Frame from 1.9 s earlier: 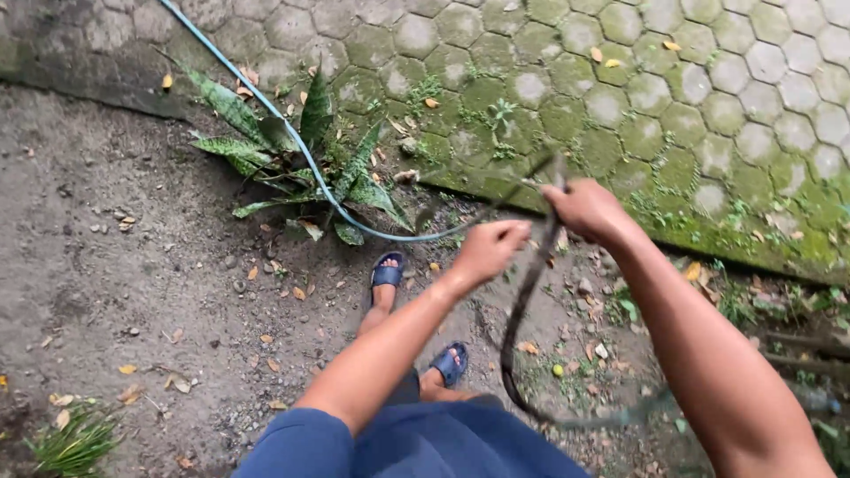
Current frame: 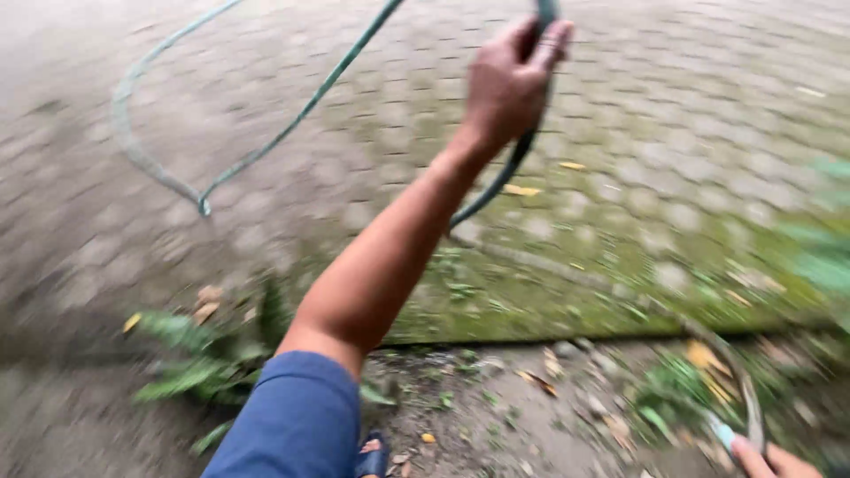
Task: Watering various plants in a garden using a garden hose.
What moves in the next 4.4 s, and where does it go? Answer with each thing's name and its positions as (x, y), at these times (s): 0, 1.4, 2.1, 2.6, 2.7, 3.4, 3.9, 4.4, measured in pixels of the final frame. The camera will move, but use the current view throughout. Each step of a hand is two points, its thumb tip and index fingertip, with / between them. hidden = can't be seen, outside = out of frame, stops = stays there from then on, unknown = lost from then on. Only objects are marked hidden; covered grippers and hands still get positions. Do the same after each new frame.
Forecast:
blue-green garden hose: (489, 193) outside outside outside outside outside outside outside
left hand: (563, 33)/(562, 46) outside outside outside outside outside outside outside
right hand: (758, 453)/(766, 477) outside outside outside outside outside outside outside

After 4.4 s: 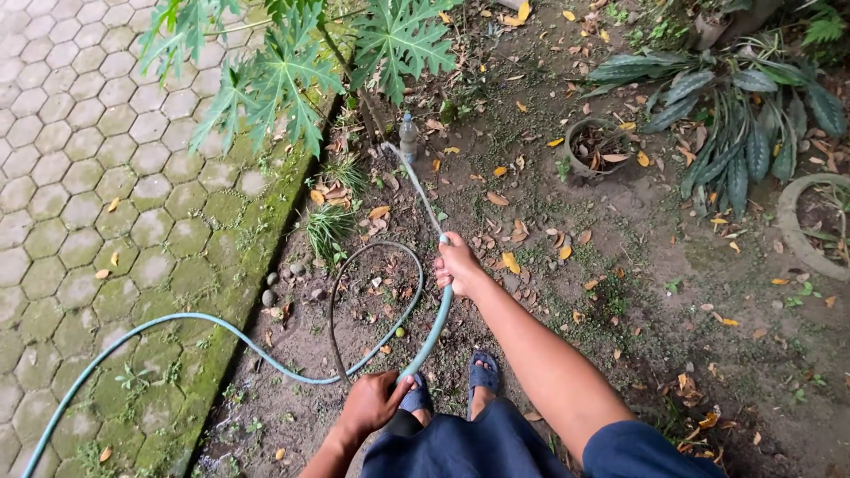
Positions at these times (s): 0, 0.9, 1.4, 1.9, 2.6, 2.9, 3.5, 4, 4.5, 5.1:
blue-green garden hose: (436, 332) (433, 330) (432, 328) (433, 329) (413, 308) (407, 303) (426, 288) (427, 294) (444, 300) (481, 322)
left hand: (412, 380)/(391, 398) (409, 380)/(389, 397) (409, 375)/(395, 392) (413, 370)/(391, 386) (384, 350)/(376, 367) (386, 341)/(379, 362) (423, 337)/(411, 344) (348, 285)/(339, 280) (329, 214)/(337, 221) (364, 229)/(371, 236)
right hand: (442, 245)/(434, 236) (437, 246)/(429, 238) (438, 247)/(432, 235) (440, 243)/(432, 236) (426, 224)/(418, 215) (417, 223)/(411, 220) (431, 193)/(430, 189) (479, 183)/(481, 175) (517, 174)/(516, 162) (527, 178)/(519, 171)

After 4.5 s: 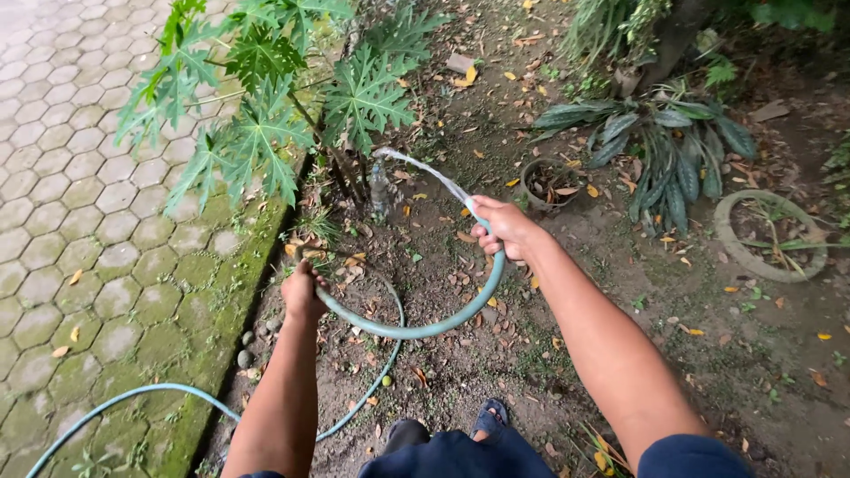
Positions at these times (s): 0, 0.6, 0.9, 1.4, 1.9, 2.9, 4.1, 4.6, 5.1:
blue-green garden hose: (422, 332) (460, 349) (469, 344) (461, 321) (453, 307) (462, 314) (462, 321) (508, 320) (609, 320)
left hand: (305, 261)/(313, 268) (340, 270)/(347, 277) (344, 268)/(353, 276) (343, 241)/(351, 250) (339, 231)/(348, 241) (350, 233)/(358, 242) (364, 221)/(371, 231) (428, 209)/(434, 220) (565, 185)/(567, 195)
right hand: (475, 207)/(473, 198) (485, 211)/(478, 206) (491, 215)/(484, 212) (488, 214)/(483, 213) (475, 203)/(472, 202) (480, 213)/(475, 211) (493, 221)/(490, 218) (570, 215)/(567, 212) (733, 268)/(727, 266)

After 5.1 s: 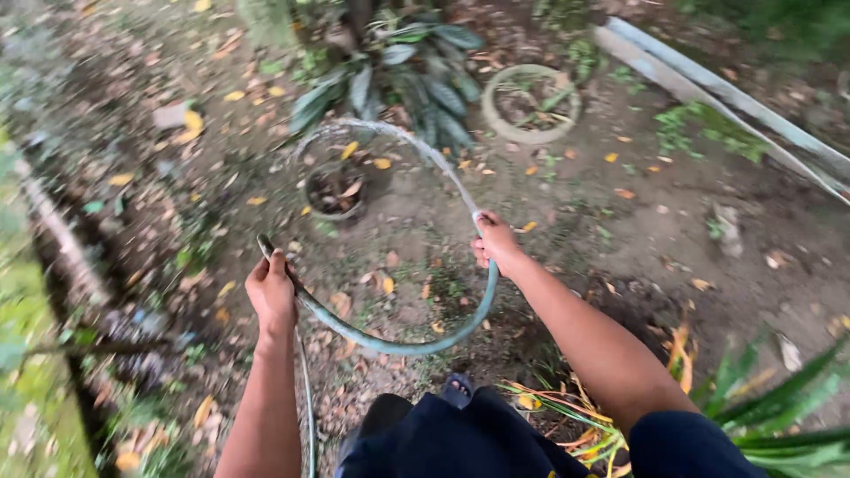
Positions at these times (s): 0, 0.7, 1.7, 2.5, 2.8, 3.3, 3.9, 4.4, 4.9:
blue-green garden hose: (412, 349) (475, 253) (510, 168) (553, 109) (545, 125) (531, 130) stops
left hand: (279, 254)/(290, 262) (389, 138)/(393, 149) (438, 70)/(442, 83) (494, 11)/(498, 24) (479, 49)/(480, 61) (458, 70)/(459, 83) (461, 67)/(463, 80) (455, 70)/(457, 84) (459, 77)/(460, 90)
right hand: (477, 219)/(476, 214) (581, 179)/(579, 182) (595, 116)/(593, 120) (609, 76)/(605, 81) (616, 81)/(610, 88) (608, 72)/(604, 79) (609, 73)/(605, 78) (605, 72)/(600, 78) (612, 69)/(607, 75)

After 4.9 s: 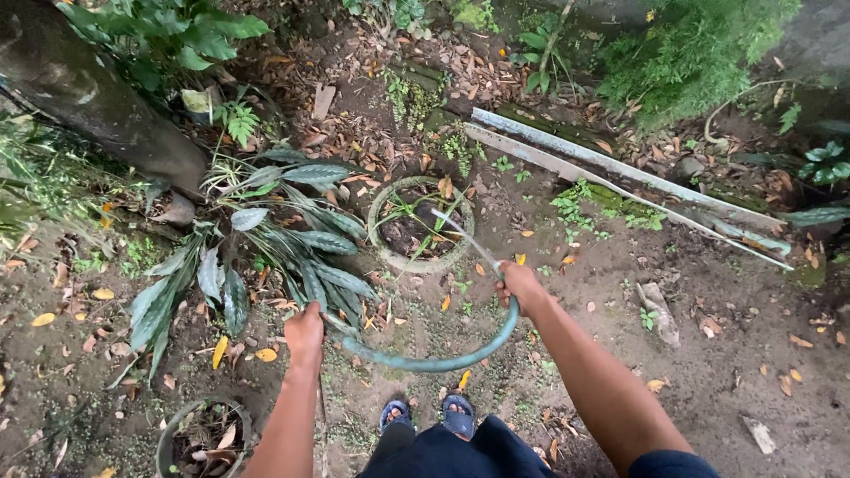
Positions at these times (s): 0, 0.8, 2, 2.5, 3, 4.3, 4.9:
blue-green garden hose: (432, 365) (434, 365) (469, 337) (472, 333) (471, 330) (483, 320) (482, 321)
left hand: (317, 308)/(324, 320) (319, 307)/(326, 319) (354, 270)/(362, 285) (364, 269)/(368, 282) (360, 273)/(365, 286) (362, 271)/(358, 288) (362, 273)/(359, 291)
right hand: (501, 266)/(497, 268) (502, 278)/(498, 283) (604, 266)/(603, 262) (620, 271)/(610, 264) (619, 261)/(609, 258) (609, 247)/(615, 246) (603, 257)/(614, 249)

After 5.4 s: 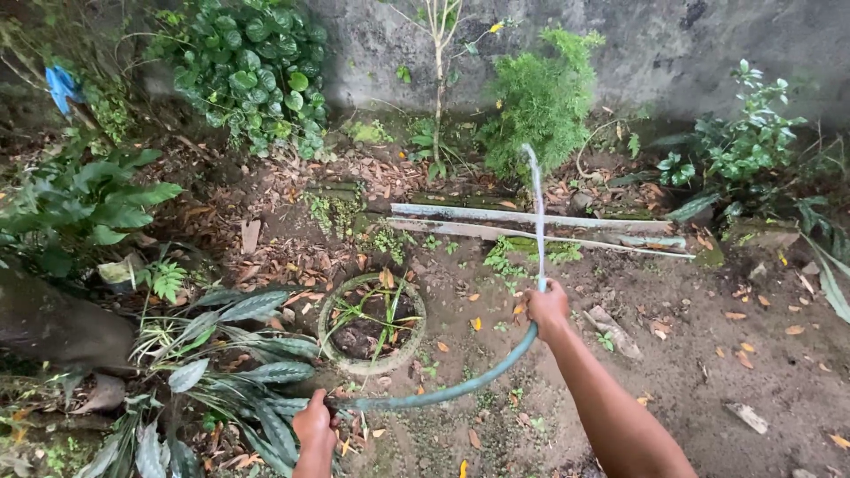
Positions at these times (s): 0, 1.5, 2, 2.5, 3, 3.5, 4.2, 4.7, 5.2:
blue-green garden hose: (449, 393) (448, 394) (448, 395) (449, 397) (450, 402) (450, 401) (449, 401) (444, 402) (428, 404)
left hand: (323, 389)/(325, 405) (323, 392)/(321, 412) (325, 392)/(322, 403) (325, 394)/(323, 404) (327, 395)/(325, 406) (326, 392)/(324, 402) (325, 393)/(322, 403) (317, 397)/(315, 406) (303, 412)/(302, 420)
right hand: (528, 293)/(536, 285) (528, 296)/(535, 287) (528, 297)/(536, 289) (529, 297)/(531, 291) (535, 300)/(540, 294) (534, 298)/(537, 292) (533, 299)/(537, 294) (520, 295)/(522, 288) (490, 286)/(492, 277)

